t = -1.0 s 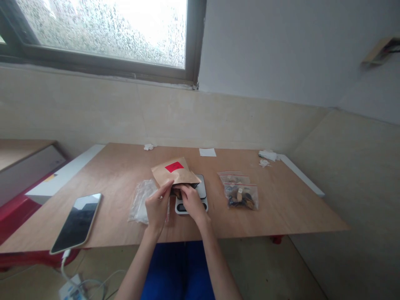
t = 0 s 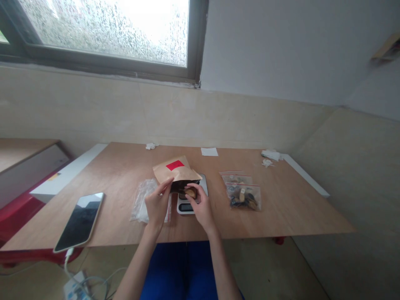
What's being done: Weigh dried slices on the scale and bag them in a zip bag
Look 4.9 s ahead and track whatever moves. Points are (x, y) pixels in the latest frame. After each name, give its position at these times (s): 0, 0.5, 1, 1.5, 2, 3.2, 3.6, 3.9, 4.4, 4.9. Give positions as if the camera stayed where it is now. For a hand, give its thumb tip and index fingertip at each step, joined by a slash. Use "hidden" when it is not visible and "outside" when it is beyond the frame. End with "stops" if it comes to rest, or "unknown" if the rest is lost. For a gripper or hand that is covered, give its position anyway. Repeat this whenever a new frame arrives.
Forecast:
dark oval dried slice: hidden (212, 191) (203, 192) stops
curled tan dried slice with dark rim: (191, 193) (213, 190) (201, 190) (210, 188) (200, 177) stops
left hand: (170, 184)/(171, 179) (165, 182)/(165, 177) (166, 184)/(167, 179) (166, 185)/(167, 180) (164, 184)/(165, 179) (169, 190)/(171, 184) (167, 188)/(169, 183) (166, 187)/(169, 182) (161, 176)/(162, 172) (160, 175)/(161, 171)
right hand: (187, 194)/(188, 185) (209, 190)/(211, 184) (201, 193)/(200, 184) (208, 187)/(209, 181) (200, 176)/(199, 175) (171, 179)/(163, 173) (176, 186)/(171, 181) (177, 191)/(172, 191) (192, 190)/(194, 192) (191, 195)/(181, 195)

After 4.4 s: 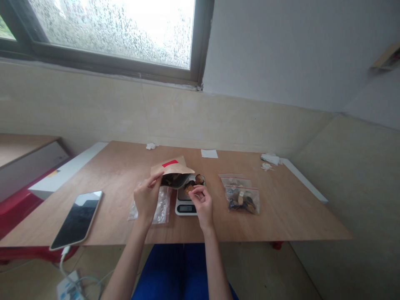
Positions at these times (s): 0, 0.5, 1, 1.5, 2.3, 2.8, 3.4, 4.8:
angular orange-brown dried slice: (189, 189) (184, 194) (182, 196) hidden hidden hidden (184, 193) (184, 193)
dark angular dried slice: hidden hidden hidden hidden (168, 193) (169, 192) (191, 193) hidden
left hand: (161, 177)/(162, 173) (160, 176)/(161, 172) (161, 178)/(163, 174) (160, 185)/(162, 181) (160, 186)/(163, 182) (161, 186)/(162, 181) (158, 182)/(159, 178) (160, 191)/(162, 186)
right hand: (191, 192)/(193, 194) (190, 197)/(180, 196) (185, 198)/(177, 196) (161, 192)/(156, 187) (166, 194)/(161, 191) (172, 194)/(168, 196) (199, 196)/(193, 193) (163, 181)/(163, 174)

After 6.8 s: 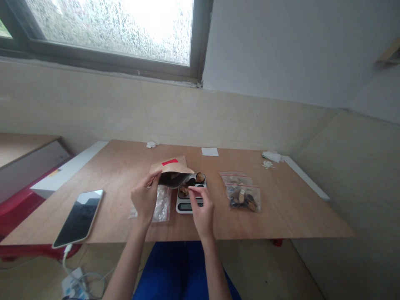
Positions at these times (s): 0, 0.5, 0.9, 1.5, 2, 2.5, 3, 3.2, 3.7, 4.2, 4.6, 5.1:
brown paper pouch with red label: (172, 171) (170, 158) (167, 155) (167, 155) (167, 155) (167, 155) (167, 155) (167, 155) (167, 155) (171, 159) (172, 171) (173, 173)
empty clear zip bag: (155, 203) (155, 203) (155, 203) (155, 203) (153, 197) (157, 190) (159, 182) (160, 186) (156, 197) stops
small dark dried slice piece: (187, 187) (214, 189) (206, 188) (200, 185) hidden hidden hidden hidden hidden hidden hidden hidden
left hand: (159, 175)/(160, 171) (151, 149)/(153, 146) (153, 160)/(143, 154) (155, 196)/(159, 192) (168, 202)/(168, 198) (165, 194)/(164, 198) (155, 188)/(157, 188) (164, 193)/(166, 193) (164, 169)/(157, 162) (160, 153)/(161, 151) (164, 183)/(164, 181) (165, 191)/(166, 186)
right hand: (192, 192)/(189, 189) (220, 190)/(218, 189) (210, 191)/(207, 190) (205, 189)/(201, 185) (217, 194)/(212, 193) (200, 195)/(193, 195) (211, 193)/(204, 193) (213, 193)/(206, 193) (211, 194)/(205, 194) (201, 195)/(194, 195) (171, 187)/(164, 184) unknown

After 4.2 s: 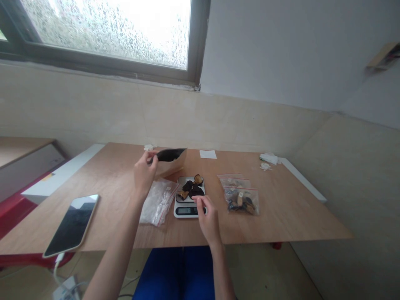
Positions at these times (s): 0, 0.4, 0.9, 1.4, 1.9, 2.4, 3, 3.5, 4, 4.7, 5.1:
brown paper pouch with red label: (169, 163) (170, 175) (171, 177) (172, 177) (171, 173) (164, 155) stops
small dark dried slice piece: hidden hidden hidden hidden hidden hidden hidden hidden (195, 188) (211, 198) (214, 201)
small brown dried slice: hidden hidden hidden hidden (171, 185) (201, 191) (193, 199) (179, 195) (177, 185) (182, 181) (182, 182)
left hand: (157, 156)/(159, 154) (161, 187)/(162, 185) (162, 195)/(164, 190) (162, 193)/(164, 189) (161, 184)/(162, 180) (142, 149)/(140, 145) (186, 199)/(187, 194) (177, 199)/(176, 195) (174, 189)/(175, 185) (179, 185)/(183, 182) (166, 206)/(167, 203)
right hand: (199, 199)/(192, 199) (168, 191)/(162, 188) unknown

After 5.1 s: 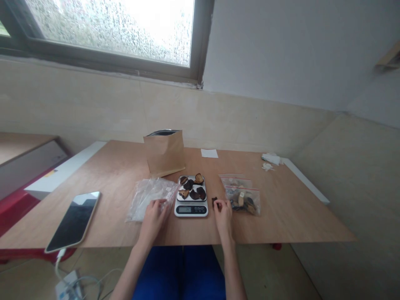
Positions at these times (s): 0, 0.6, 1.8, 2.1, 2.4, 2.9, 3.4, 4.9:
brown paper pouch with red label: (165, 152) (165, 152) (165, 152) (165, 152) (165, 152) (165, 152) (168, 157) (172, 175)
dark angular dried slice: (194, 194) (194, 194) (193, 196) (200, 200) (214, 188) (216, 194) stops
left hand: (167, 205)/(167, 202) (156, 200)/(155, 205) (158, 207)/(158, 209) (158, 207)/(157, 209) (158, 207)/(157, 209) (150, 181)/(152, 177) (156, 141)/(156, 139) (163, 190)/(164, 186)
right hand: (217, 202)/(214, 203) (213, 201)/(207, 199) (196, 205)/(193, 199) (199, 198)/(197, 199) (220, 191)/(217, 190) (215, 205)/(214, 198) (216, 206)/(214, 197) (167, 176)/(161, 173)

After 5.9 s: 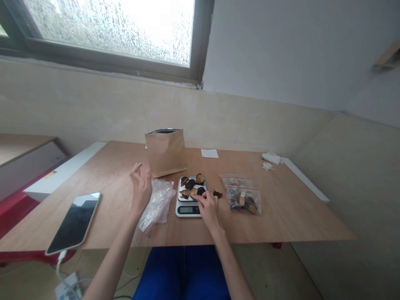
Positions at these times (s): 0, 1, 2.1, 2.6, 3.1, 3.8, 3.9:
left hand: (149, 171)/(142, 163) (165, 204)/(163, 207) (144, 192)/(142, 186) (149, 199)/(148, 195) (146, 192)/(148, 187) (168, 202)/(166, 190) (167, 201)/(165, 189)
right hand: (199, 198)/(192, 195) (190, 216)/(185, 213) (214, 198)/(210, 197) (214, 207)/(212, 203) stops

